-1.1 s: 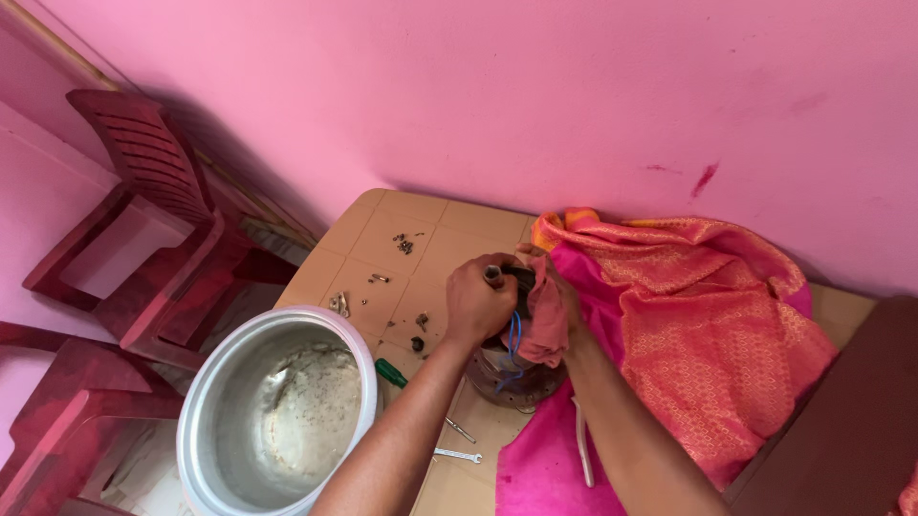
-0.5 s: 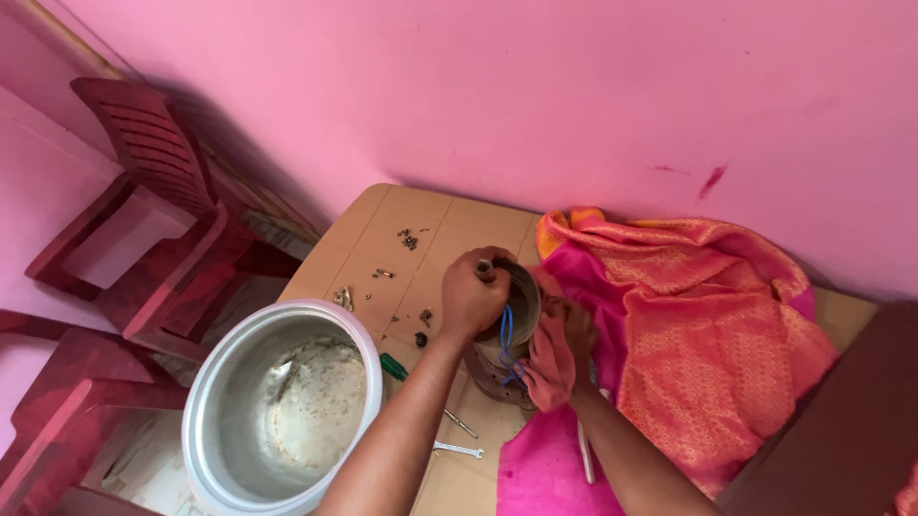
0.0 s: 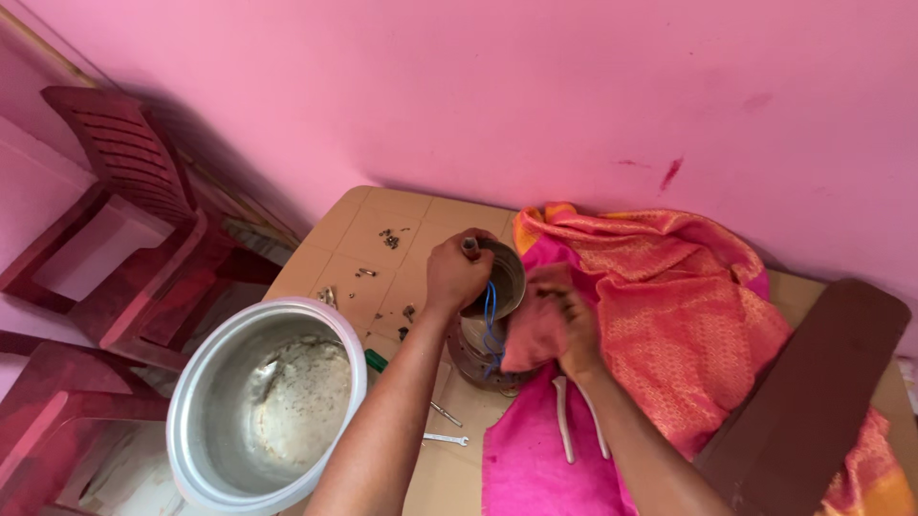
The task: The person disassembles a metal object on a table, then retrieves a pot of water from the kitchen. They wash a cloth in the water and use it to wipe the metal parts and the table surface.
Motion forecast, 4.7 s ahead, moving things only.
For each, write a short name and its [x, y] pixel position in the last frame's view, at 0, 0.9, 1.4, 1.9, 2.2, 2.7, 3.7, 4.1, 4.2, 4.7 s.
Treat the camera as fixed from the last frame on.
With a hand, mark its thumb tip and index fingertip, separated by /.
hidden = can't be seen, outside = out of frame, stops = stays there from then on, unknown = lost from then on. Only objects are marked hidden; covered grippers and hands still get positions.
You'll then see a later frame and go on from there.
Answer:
reddish cleaning cloth: [536, 327] [494, 339] [508, 349] [568, 381] [628, 401] [790, 370] [493, 318] [489, 324] [488, 335] [494, 322]
brown metal fan motor with blue wires: [489, 315] [487, 307] [497, 312] [501, 319] [498, 318] [493, 322] [517, 301] [524, 303] [516, 303] [523, 297]
left hand: [485, 250]/[491, 238] [471, 248]/[482, 243] [481, 253]/[486, 246] [497, 245]/[486, 245] [506, 255]/[456, 252] [470, 274]/[464, 279] [475, 306]/[474, 288] [470, 295]/[467, 286] [467, 299]/[469, 301] [486, 292]/[484, 293]
right hand: [539, 315]/[538, 298] [484, 324]/[505, 289] [505, 345]/[522, 309] [567, 402]/[567, 381] [644, 328]/[641, 324] [733, 306]/[772, 290] [555, 288]/[540, 277] [541, 306]/[537, 294] [535, 307]/[535, 292] [543, 301]/[538, 285]

